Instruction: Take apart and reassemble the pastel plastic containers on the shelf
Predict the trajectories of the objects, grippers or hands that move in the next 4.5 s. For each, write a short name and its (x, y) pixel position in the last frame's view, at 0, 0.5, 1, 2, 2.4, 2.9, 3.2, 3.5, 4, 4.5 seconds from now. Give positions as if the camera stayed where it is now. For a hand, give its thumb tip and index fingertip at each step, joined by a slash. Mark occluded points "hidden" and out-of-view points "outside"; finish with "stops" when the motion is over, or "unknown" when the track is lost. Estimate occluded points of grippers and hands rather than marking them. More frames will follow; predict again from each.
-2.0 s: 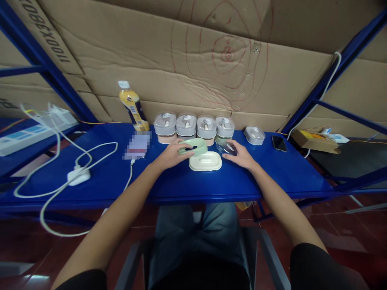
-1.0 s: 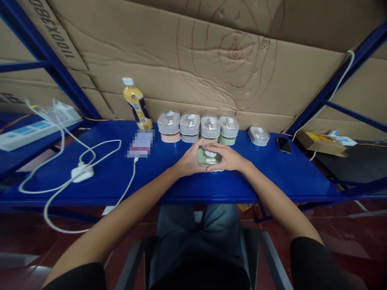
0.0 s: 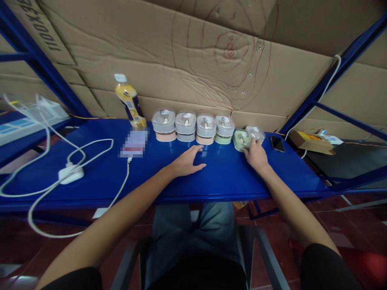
gray plastic container: (224, 126) (224, 124) (234, 116) (205, 156) (200, 148) (203, 154) (206, 157) (206, 158) (219, 144) (258, 125)
clear plastic lid: hidden (224, 122) (235, 114) (223, 144) (227, 143) (217, 150) (207, 154) (207, 156) (220, 142) (259, 123)
left hand: (205, 165)/(205, 148) (205, 165)/(206, 149) (205, 160)/(201, 141) (203, 169)/(206, 149) (199, 159)/(199, 152) (202, 166)/(199, 140) (205, 172)/(201, 140) (205, 173)/(202, 140) (203, 161)/(197, 137) (202, 159)/(199, 141)
right hand: (245, 148)/(250, 140) (220, 130)/(232, 120) (230, 127)/(239, 114) (217, 155)/(215, 139) (222, 151)/(222, 136) (216, 162)/(212, 139) (205, 169)/(199, 145) (205, 170)/(199, 147) (221, 154)/(221, 133) (251, 128)/(266, 121)

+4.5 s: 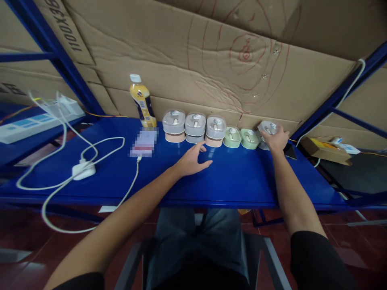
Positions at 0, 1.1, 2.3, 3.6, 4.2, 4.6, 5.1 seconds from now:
green plastic container: (232, 138) (230, 161) (217, 162) (238, 161) (234, 135) (239, 136) (239, 136)
gray plastic container: (216, 128) (216, 128) (216, 128) (216, 128) (216, 128) (215, 126) (217, 160)
clear plastic lid: hidden (228, 157) (226, 158) (235, 157) (230, 131) hidden hidden
clear plastic lid: hidden hidden hidden hidden hidden (215, 124) (218, 156)
left hand: (211, 161)/(208, 143) (213, 174)/(210, 143) (213, 174)/(212, 146) (211, 166)/(211, 147) (212, 165)/(212, 151) (211, 165)/(212, 152) (210, 171)/(208, 141)
right hand: (261, 132)/(277, 126) (221, 167)/(226, 148) (223, 171)/(221, 145) (230, 175)/(239, 155) (221, 135)/(229, 129) (209, 130)/(222, 122) (226, 171)/(217, 146)

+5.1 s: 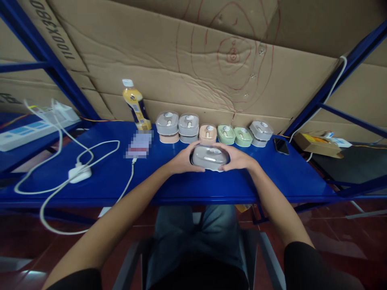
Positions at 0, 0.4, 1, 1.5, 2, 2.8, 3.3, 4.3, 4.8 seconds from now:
gray plastic container: (210, 158) (208, 157) (199, 147) (207, 157) (208, 159) (243, 128) stops
pink plastic container: (208, 134) (208, 134) (208, 134) (208, 134) (208, 134) (208, 134) (206, 134) (206, 157) (200, 148)
clear plastic lid: (211, 155) (210, 155) (228, 141) (210, 155) (209, 157) (244, 125) hidden hidden hidden
clear plastic lid: hidden hidden hidden hidden hidden hidden (207, 131) (223, 143) (231, 142)
left hand: (204, 169)/(201, 141) (206, 173)/(204, 143) (199, 155)/(198, 145) (208, 171)/(205, 143) (206, 173)/(205, 144) (204, 159)/(201, 143) (203, 158)/(202, 144) (205, 168)/(207, 152) (198, 153)/(196, 153)
right hand: (219, 169)/(210, 145) (209, 166)/(208, 143) (221, 149)/(224, 134) (209, 169)/(204, 146) (209, 174)/(203, 149) (236, 129)/(251, 122) (205, 141)/(209, 126) (218, 152)/(218, 139) (223, 148)/(226, 138)

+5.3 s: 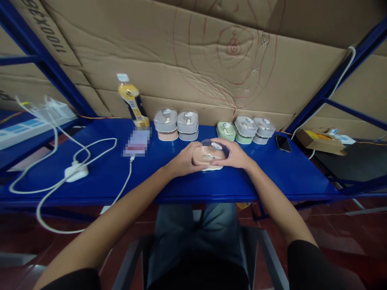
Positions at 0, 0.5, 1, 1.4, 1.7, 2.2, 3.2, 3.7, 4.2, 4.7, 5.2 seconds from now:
pink plastic container: (207, 155) (206, 157) (213, 148) (206, 133) stops
gray plastic container: (187, 122) (187, 122) (187, 122) (187, 122) (184, 123) (193, 121) (207, 156) (202, 146) (207, 156) (206, 158) (224, 121)
clear plastic lid: (214, 150) (208, 155) (214, 145) (208, 130) hidden hidden hidden hidden hidden hidden hidden
clear plastic lid: hidden hidden hidden hidden (185, 119) (194, 118) (211, 150) (227, 140) (209, 153) (207, 156) (225, 118)
left hand: (207, 167)/(205, 145) (206, 173)/(203, 141) (199, 154)/(198, 143) (198, 152)/(198, 150) (196, 151)/(194, 156) (197, 148)/(194, 150) (205, 169)/(203, 142) (200, 156)/(201, 150) (205, 170)/(204, 142) (204, 172)/(205, 144) (199, 151)/(193, 133)
right hand: (212, 165)/(209, 141) (204, 170)/(198, 147) (217, 161)/(220, 143) (214, 139)/(215, 131) (191, 138)/(186, 116) (200, 132)/(198, 116) (210, 161)/(208, 141) (220, 146)/(221, 136) (211, 167)/(207, 144) (207, 172)/(202, 146) (218, 129)/(230, 115)

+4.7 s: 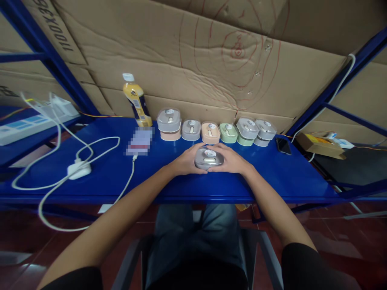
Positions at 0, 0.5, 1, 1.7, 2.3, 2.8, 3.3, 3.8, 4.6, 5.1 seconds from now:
gray plastic container: (209, 159) (227, 122) (226, 125) (231, 126) stops
gray plastic container: (191, 130) (191, 130) (191, 130) (193, 146) (209, 157) (204, 146) (208, 154) (212, 158) (211, 159) (209, 151)
clear plastic lid: (209, 156) (228, 120) (228, 122) hidden hidden hidden hidden hidden hidden hidden
clear plastic lid: hidden hidden hidden (194, 143) (212, 152) (231, 144) (222, 150) (213, 154) (212, 156) (210, 148)
left hand: (206, 173)/(208, 144) (202, 151)/(196, 134) (200, 150)/(199, 142) (190, 140)/(186, 132) (206, 169)/(205, 141) (202, 156)/(202, 150) (207, 165)/(204, 141) (207, 172)/(206, 142) (205, 174)/(207, 147) (204, 166)/(203, 140)
right hand: (209, 172)/(205, 146) (221, 130)/(233, 117) (216, 122)/(226, 114) (189, 155)/(196, 144) (215, 164)/(210, 144) (230, 144)/(226, 140) (222, 162)/(218, 140) (215, 168)/(208, 145) (213, 170)/(207, 148) (217, 162)/(217, 135)

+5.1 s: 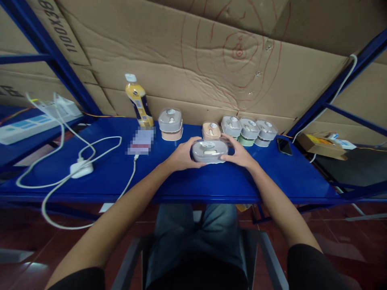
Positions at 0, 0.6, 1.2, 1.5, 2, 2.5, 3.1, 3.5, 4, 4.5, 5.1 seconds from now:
gray plastic container: (210, 151) (209, 148) (211, 120) (210, 123) (211, 125) stops
gray plastic container: (171, 120) (171, 120) (171, 120) (171, 120) (172, 119) (192, 122) (206, 154) (209, 156) (197, 144) (211, 155) (209, 155)
clear plastic lid: (210, 148) (210, 143) (211, 118) (211, 120) (212, 121) stops
clear plastic lid: hidden hidden hidden hidden (172, 116) (192, 119) (207, 152) (229, 143) (230, 144) (215, 152) (211, 153)
left hand: (204, 165)/(204, 140) (202, 158)/(200, 134) (190, 139)/(185, 129) (189, 138)/(184, 129) (182, 126)/(156, 110) (192, 138)/(183, 111) (205, 167)/(206, 139) (205, 165)/(209, 156) (194, 149)/(194, 148) (209, 166)/(208, 142) (206, 169)/(208, 144)
right hand: (217, 162)/(217, 135) (215, 162)/(214, 136) (206, 125)/(218, 114) (205, 130)/(217, 122) (203, 137)/(211, 132) (210, 141)/(218, 127) (203, 168)/(205, 144) (223, 150)/(224, 138) (226, 152)/(227, 140) (213, 166)/(211, 142) (207, 169)/(209, 143)

